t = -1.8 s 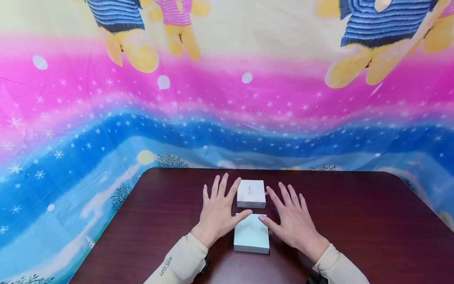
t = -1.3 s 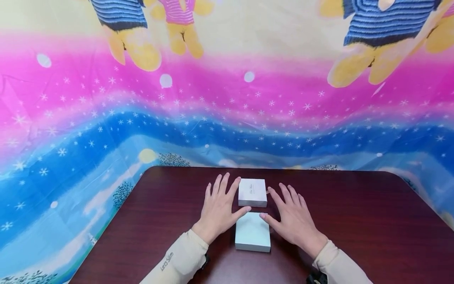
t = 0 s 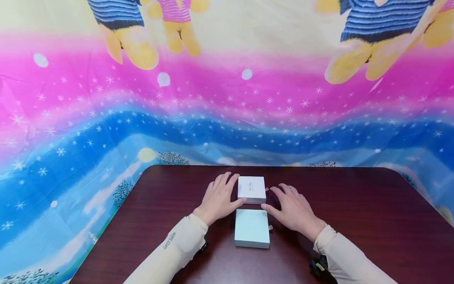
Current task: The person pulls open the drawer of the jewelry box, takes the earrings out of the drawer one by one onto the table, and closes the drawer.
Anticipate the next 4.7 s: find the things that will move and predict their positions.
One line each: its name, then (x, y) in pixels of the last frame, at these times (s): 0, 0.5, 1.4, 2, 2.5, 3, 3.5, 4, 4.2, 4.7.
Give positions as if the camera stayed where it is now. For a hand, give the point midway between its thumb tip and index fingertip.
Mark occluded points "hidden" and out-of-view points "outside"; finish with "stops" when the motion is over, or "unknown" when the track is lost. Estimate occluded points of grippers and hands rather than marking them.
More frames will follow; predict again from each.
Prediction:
right hand: (271, 198) (271, 197) (272, 195) (273, 193) (270, 191) stops

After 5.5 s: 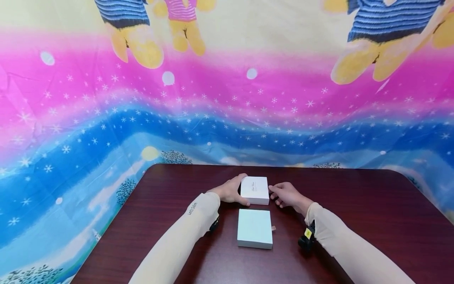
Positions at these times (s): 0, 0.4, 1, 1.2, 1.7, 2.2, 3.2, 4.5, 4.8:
right hand: (271, 189) (272, 191) (272, 193) (272, 194) (273, 194) (273, 193) (276, 193) (281, 194) (282, 194)

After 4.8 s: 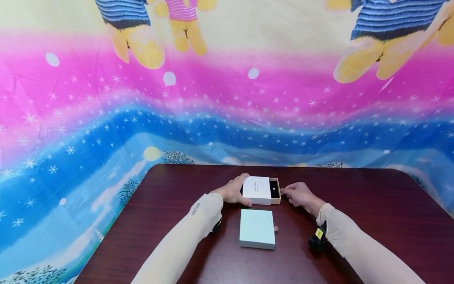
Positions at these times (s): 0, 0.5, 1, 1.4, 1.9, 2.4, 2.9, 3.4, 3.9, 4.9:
right hand: (284, 194) (286, 194) (287, 193) (288, 193) (289, 193) (291, 194) (294, 193) (295, 193) (295, 193) (299, 194)

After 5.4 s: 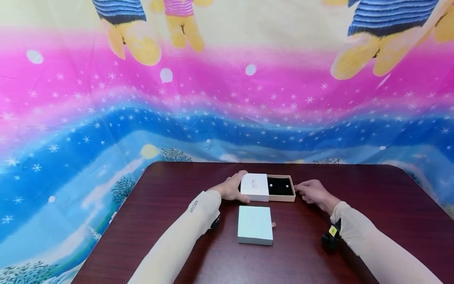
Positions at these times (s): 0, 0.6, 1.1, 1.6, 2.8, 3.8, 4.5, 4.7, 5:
right hand: (297, 190) (298, 190) (299, 190) (299, 190) (300, 180) (294, 178) (287, 180) (285, 180) (283, 181)

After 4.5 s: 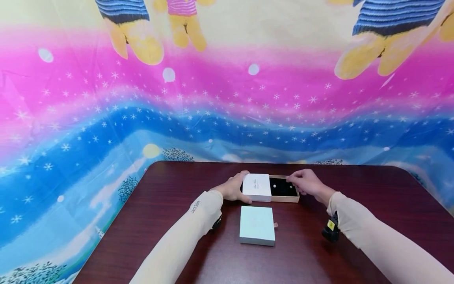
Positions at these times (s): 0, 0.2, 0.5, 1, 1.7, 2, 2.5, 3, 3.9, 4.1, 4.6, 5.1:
right hand: (289, 181) (287, 181) (285, 182) (284, 183) (280, 186) stops

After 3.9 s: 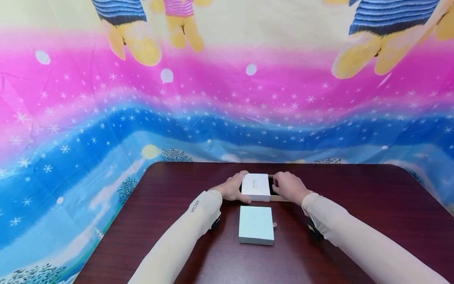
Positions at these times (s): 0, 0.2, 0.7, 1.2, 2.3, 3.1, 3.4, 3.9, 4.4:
pearl stud earring: hidden hidden hidden hidden (278, 181) (280, 181) (282, 180) (285, 180) (289, 179)
right hand: (278, 189) (278, 189) (279, 188) (279, 188) (281, 185) (283, 183) (284, 183) (288, 182) (292, 181)

